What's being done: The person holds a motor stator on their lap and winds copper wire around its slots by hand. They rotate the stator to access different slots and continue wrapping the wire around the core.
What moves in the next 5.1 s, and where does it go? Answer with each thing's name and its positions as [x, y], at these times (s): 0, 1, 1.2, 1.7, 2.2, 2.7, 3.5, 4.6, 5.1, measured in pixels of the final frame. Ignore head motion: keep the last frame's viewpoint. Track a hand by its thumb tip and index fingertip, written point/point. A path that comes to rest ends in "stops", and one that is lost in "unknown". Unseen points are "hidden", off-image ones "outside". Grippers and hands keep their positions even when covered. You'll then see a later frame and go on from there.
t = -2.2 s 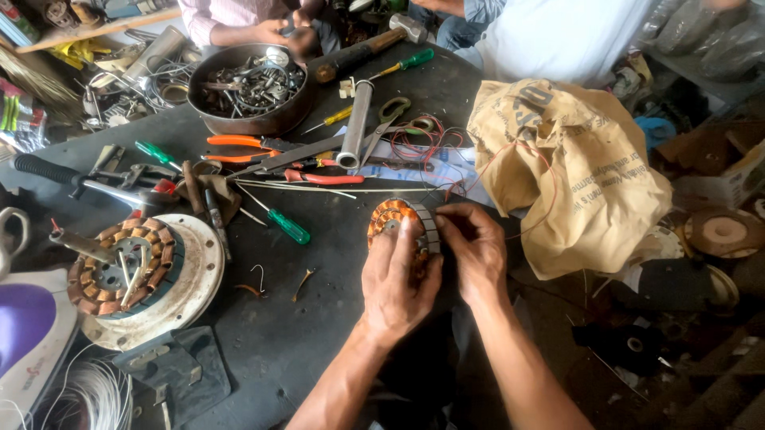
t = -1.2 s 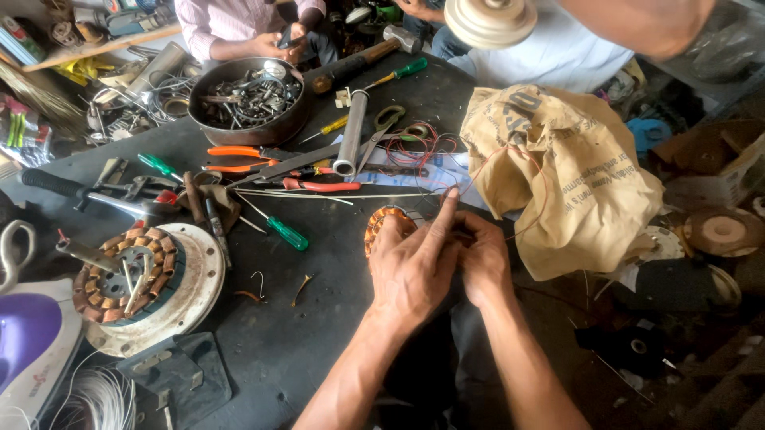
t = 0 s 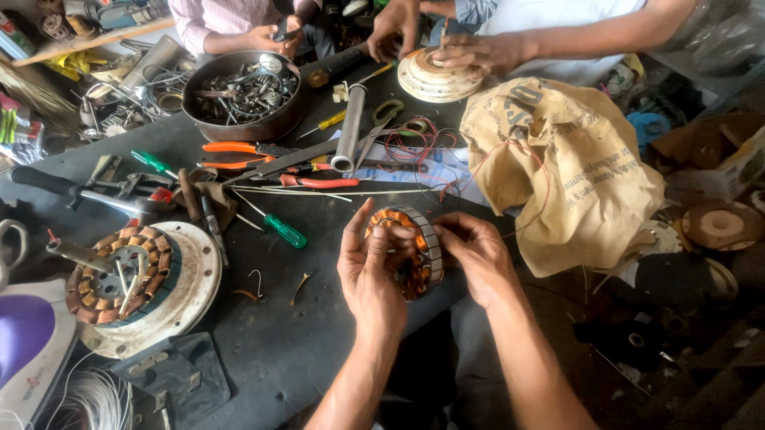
left hand: [381, 228]/[374, 202] [363, 257]/[360, 227] [350, 258]/[346, 227] [400, 250]/[391, 216] [402, 244]/[367, 208] [399, 244]/[363, 209] [398, 244]/[361, 209] [376, 242]/[357, 207] [363, 242]/[351, 205]
right hand: [438, 230]/[434, 227] [406, 269]/[399, 248] [393, 277]/[389, 263] [439, 267]/[440, 255] [443, 238]/[446, 230] [446, 237]/[448, 231] [442, 238]/[444, 230] [444, 233]/[434, 233] [439, 237]/[432, 234]

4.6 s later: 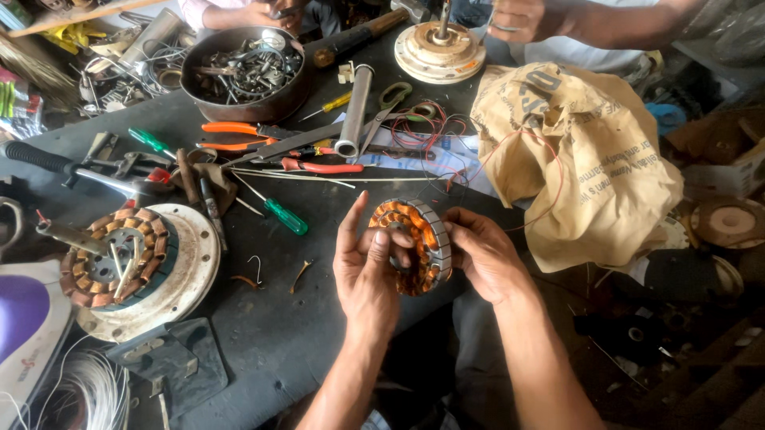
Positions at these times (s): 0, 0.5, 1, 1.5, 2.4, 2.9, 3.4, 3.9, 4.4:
left hand: [383, 232]/[363, 195] [369, 232]/[356, 193] [370, 236]/[359, 192] [388, 254]/[359, 196] [434, 258]/[392, 201] [434, 250]/[388, 205] [437, 257]/[402, 209] [446, 278]/[433, 226] [432, 260]/[418, 208]
right hand: [452, 225]/[442, 224] [446, 229]/[440, 225] [412, 246]/[404, 229] [397, 252]/[397, 247] [443, 250]/[446, 245] [453, 236]/[456, 234] [458, 246]/[458, 239] [454, 255]/[456, 244] [446, 246]/[450, 234]

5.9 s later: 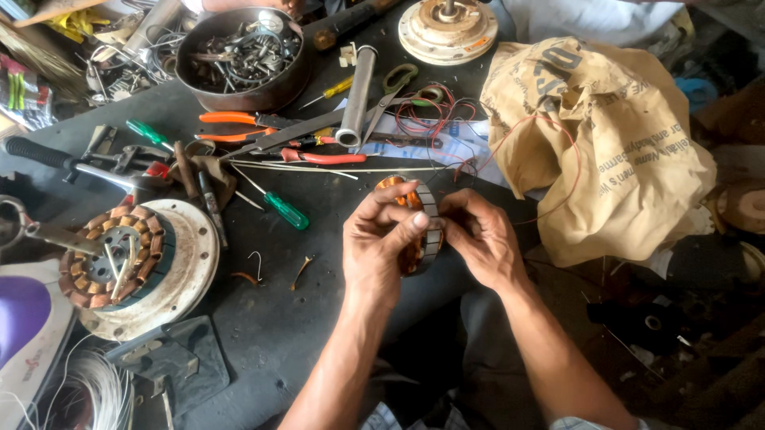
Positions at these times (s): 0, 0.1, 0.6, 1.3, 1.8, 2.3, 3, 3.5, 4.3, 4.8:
right hand: [442, 226]/[440, 214] [444, 226]/[442, 215] [443, 223]/[445, 217] [446, 228]/[445, 215] [440, 239]/[443, 221] [436, 233]/[437, 221] [439, 239]/[441, 223] [439, 241]/[436, 226] [443, 241]/[438, 228] [440, 249]/[434, 235]

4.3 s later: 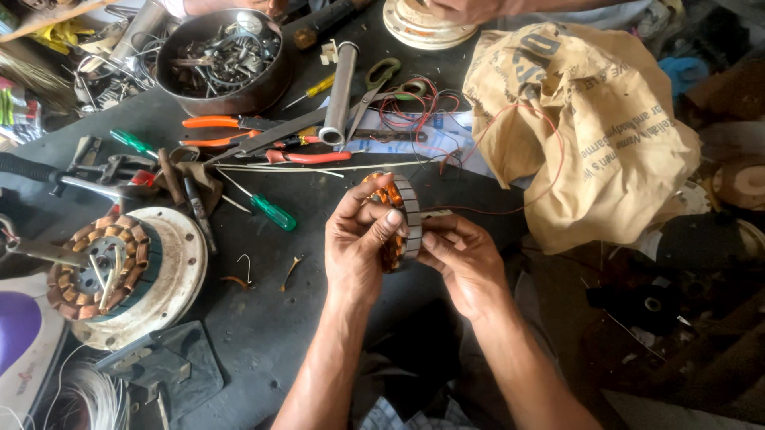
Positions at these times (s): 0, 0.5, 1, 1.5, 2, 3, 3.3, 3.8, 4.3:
right hand: [431, 236]/[426, 223] [429, 243]/[423, 230] [434, 236]/[427, 234] [430, 232]/[423, 232] [431, 237]/[423, 238] [429, 221]/[429, 208] [424, 222]/[429, 206] [418, 232]/[420, 216] [404, 236]/[416, 217]

